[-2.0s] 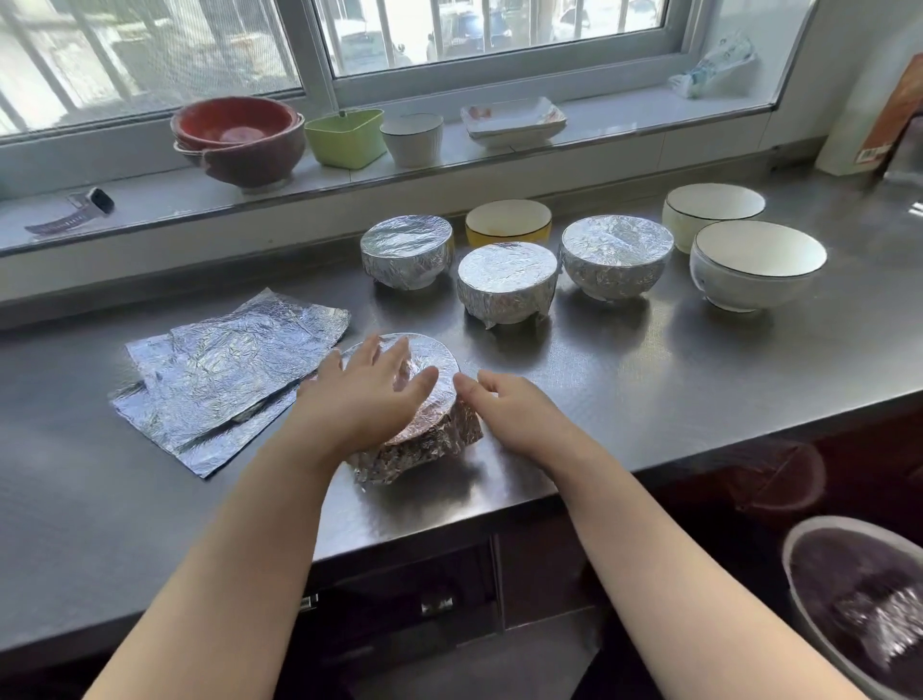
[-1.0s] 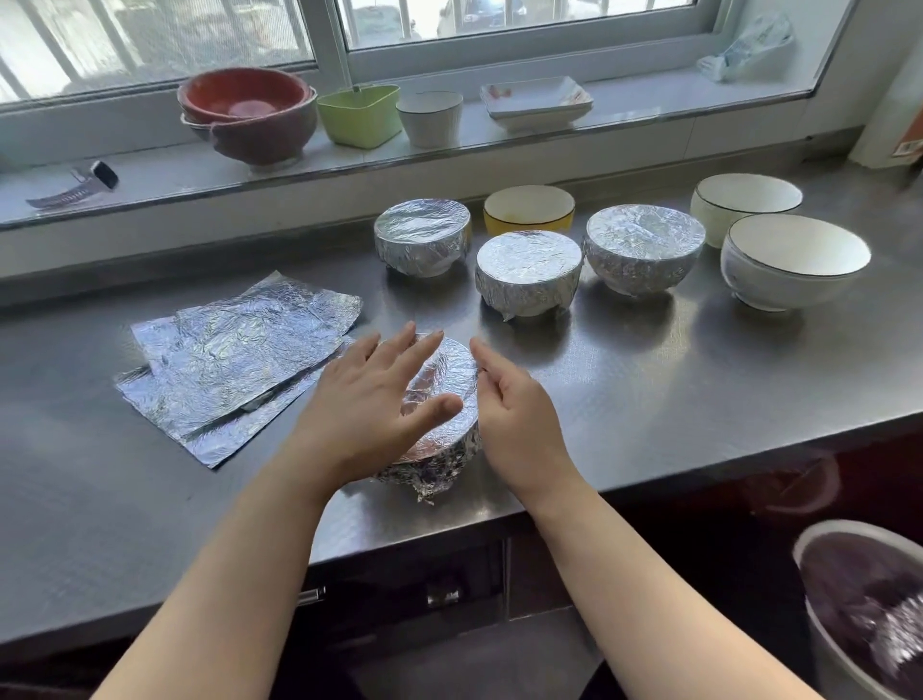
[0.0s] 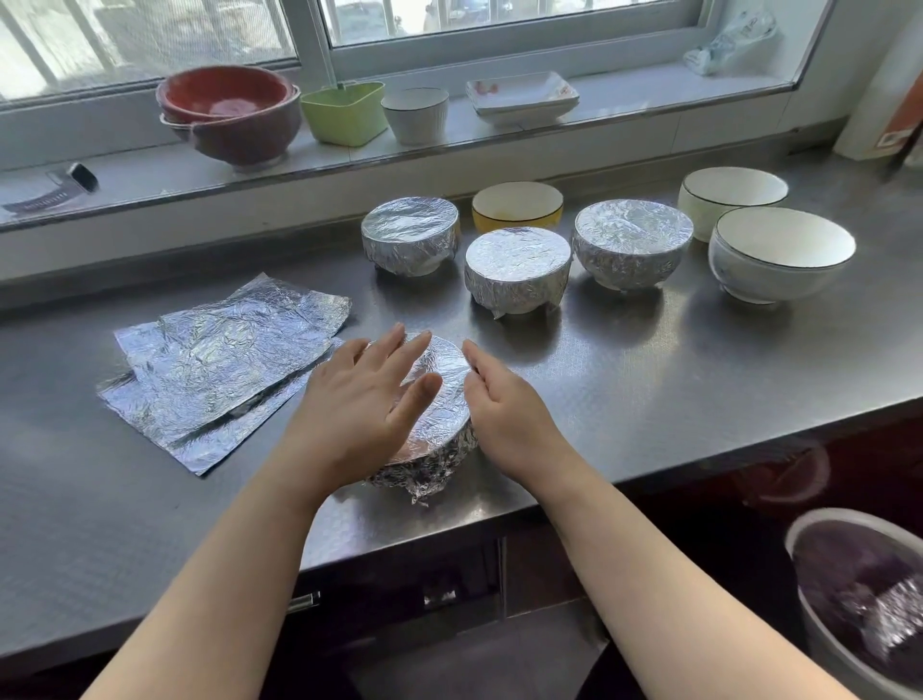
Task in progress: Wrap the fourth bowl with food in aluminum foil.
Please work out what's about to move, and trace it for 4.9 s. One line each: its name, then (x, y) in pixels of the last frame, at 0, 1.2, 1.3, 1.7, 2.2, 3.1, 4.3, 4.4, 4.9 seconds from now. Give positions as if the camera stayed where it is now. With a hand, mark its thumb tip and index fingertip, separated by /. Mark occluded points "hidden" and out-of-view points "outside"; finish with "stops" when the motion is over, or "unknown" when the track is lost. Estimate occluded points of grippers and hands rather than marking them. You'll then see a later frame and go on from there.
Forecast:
left hand: (434, 375)/(429, 326) (426, 370)/(426, 331) (428, 370)/(428, 332) (427, 368)/(428, 332) (427, 370)/(427, 332) (424, 364)/(411, 332) (419, 479)/(401, 334) (419, 477)/(400, 330) (422, 469)/(362, 324)
right hand: (469, 374)/(462, 338) (470, 372)/(439, 362) (469, 371)/(438, 363) (469, 370)/(438, 369) (473, 370)/(435, 385) (451, 386)/(463, 338) (442, 368)/(467, 332) (439, 368)/(467, 332) (450, 357)/(444, 346)

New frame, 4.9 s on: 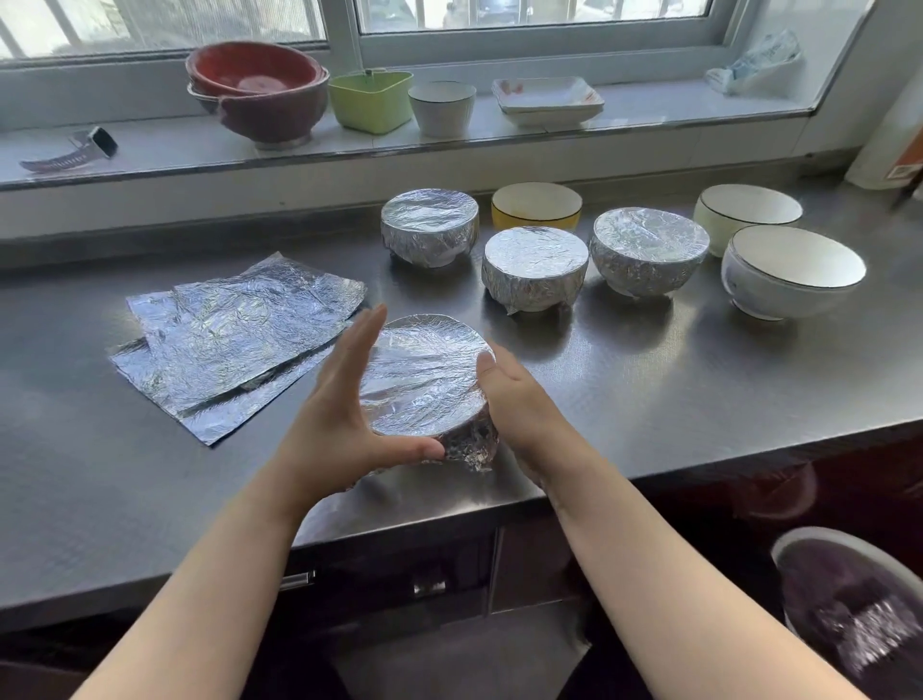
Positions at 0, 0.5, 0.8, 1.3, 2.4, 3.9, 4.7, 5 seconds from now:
foil-covered bowl: (421, 391) (422, 390) (457, 388) (460, 389) (471, 390) (476, 395) stops
left hand: (441, 451)/(388, 306) (440, 439)/(385, 311) (500, 454)/(424, 329) (487, 345)/(473, 301) (484, 357)/(484, 315) (493, 373)/(488, 323) (494, 365)/(484, 318) (489, 360)/(477, 317)
right hand: (470, 346)/(461, 336) (470, 337)/(455, 354) (518, 292)/(490, 356) (506, 340)/(509, 300) (523, 314)/(480, 345) (570, 323)/(561, 302) (524, 357)/(526, 326) (526, 367)/(497, 358)

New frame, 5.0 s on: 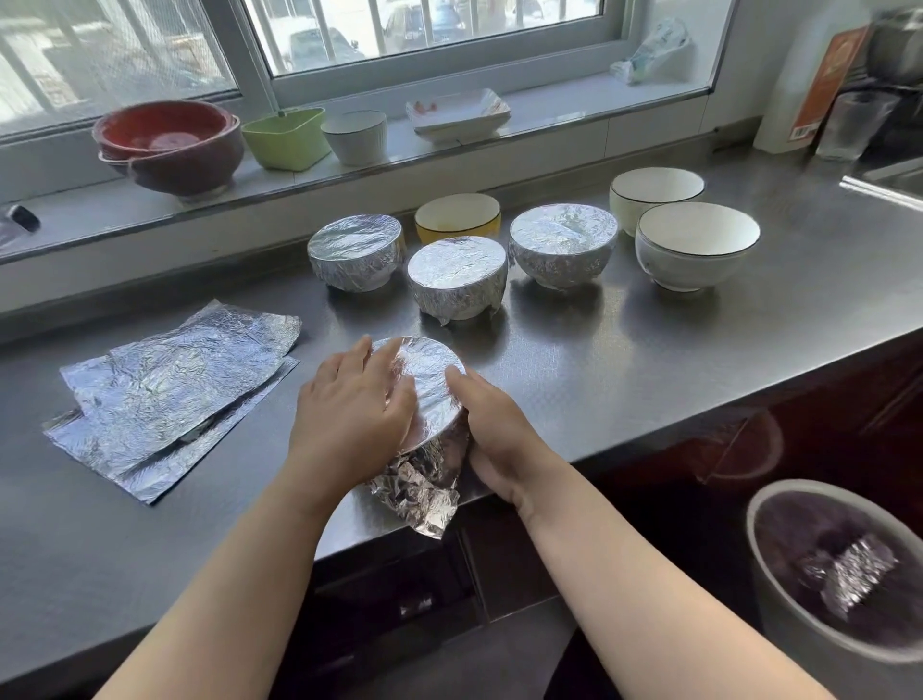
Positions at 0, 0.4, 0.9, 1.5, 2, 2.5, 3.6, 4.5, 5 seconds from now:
left hand: (405, 375)/(395, 334) (387, 328)/(357, 326) (395, 364)/(404, 327) (400, 368)/(398, 327) (403, 369)/(387, 325) (416, 356)/(376, 344) (400, 367)/(398, 330) (401, 369)/(393, 332) (394, 372)/(352, 342)
right hand: (448, 375)/(422, 370) (447, 316)/(434, 357) (424, 354)/(446, 314) (416, 354)/(447, 327) (436, 338)/(442, 337) (498, 322)/(502, 309) (432, 347)/(455, 323) (460, 356)/(417, 364) (439, 332)/(419, 357)

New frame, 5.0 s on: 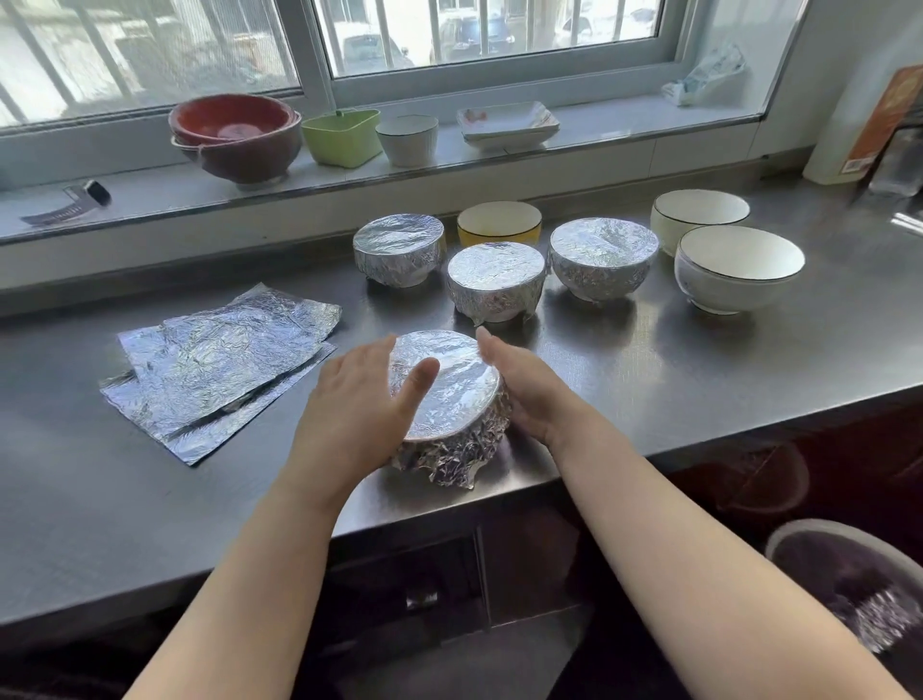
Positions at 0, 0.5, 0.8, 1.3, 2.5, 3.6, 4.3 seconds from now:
left hand: (435, 362)/(393, 332) (442, 365)/(425, 321) (439, 366)/(425, 327) (440, 366)/(414, 324) (450, 350)/(402, 331) (443, 359)/(425, 323) (446, 348)/(417, 329)
right hand: (476, 329)/(454, 352) (494, 352)/(494, 306) (468, 358)/(484, 318) (467, 358)/(485, 325) (529, 345)/(523, 330) (475, 344)/(491, 321) (490, 325)/(448, 349)

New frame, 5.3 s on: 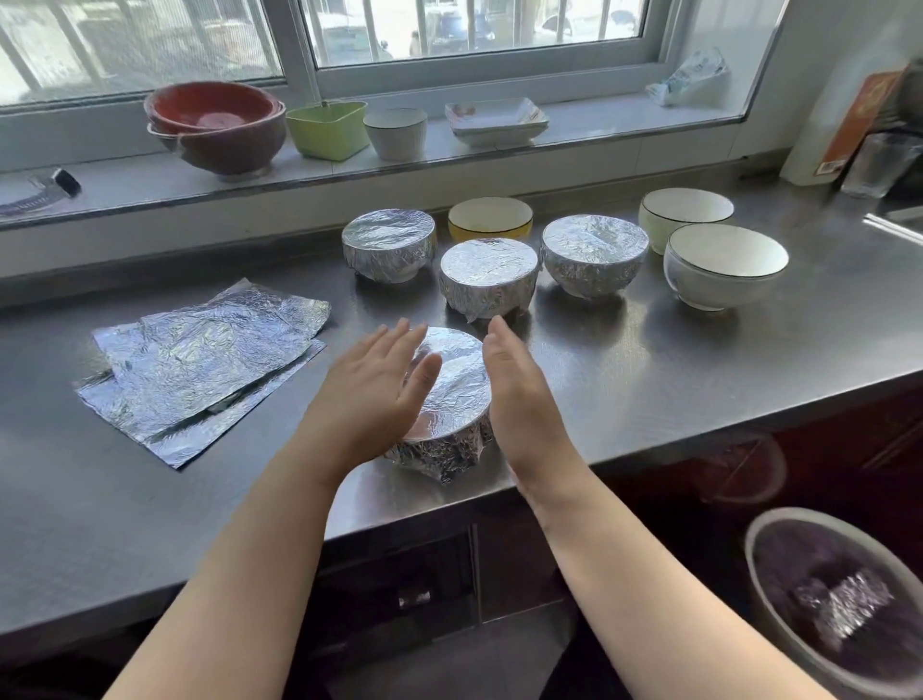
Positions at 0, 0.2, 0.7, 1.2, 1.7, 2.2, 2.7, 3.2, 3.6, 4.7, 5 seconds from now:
left hand: (435, 360)/(422, 321) (433, 359)/(420, 322) (434, 360)/(420, 322) (435, 360)/(424, 323) (429, 351)/(398, 326) (406, 333)/(378, 308) (433, 355)/(434, 321) (427, 356)/(421, 319) (426, 357)/(419, 320) (449, 353)/(434, 316) (446, 359)/(430, 323)
right hand: (485, 338)/(491, 313) (476, 337)/(485, 317) (468, 338)/(488, 324) (485, 345)/(448, 353) (481, 337)/(437, 360) (533, 327)/(512, 346) (462, 353)/(483, 322) (450, 361)/(494, 335) (462, 348)/(460, 347) (486, 364)/(502, 329) (472, 358)/(498, 334)

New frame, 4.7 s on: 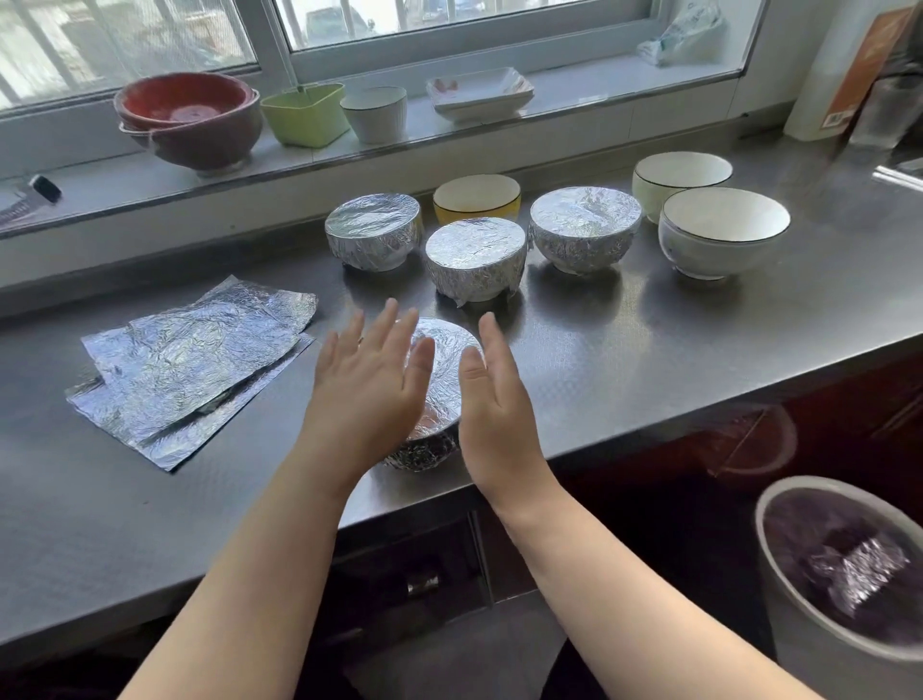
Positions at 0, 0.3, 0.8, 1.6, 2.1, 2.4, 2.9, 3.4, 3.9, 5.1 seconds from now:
foil-covered bowl: (423, 393) (420, 390) (420, 388) (422, 390) (422, 390) (419, 392) (424, 393) (421, 394) (413, 394) (358, 289)
left hand: (429, 341)/(415, 303) (427, 348)/(413, 310) (431, 345)/(413, 309) (440, 316)/(399, 306) (445, 375)/(418, 309) (447, 391)/(435, 322) (434, 375)/(431, 320) (415, 406)/(385, 322) (391, 424)/(360, 333) (323, 313)/(303, 275)
right hand: (467, 350)/(484, 312) (453, 345)/(482, 318) (467, 336)/(431, 359) (471, 367)/(485, 328) (476, 359)/(481, 322) (474, 340)/(492, 303) (487, 333)/(478, 344) (439, 408)/(475, 318) (438, 425)/(462, 331) (347, 303)/(407, 262)

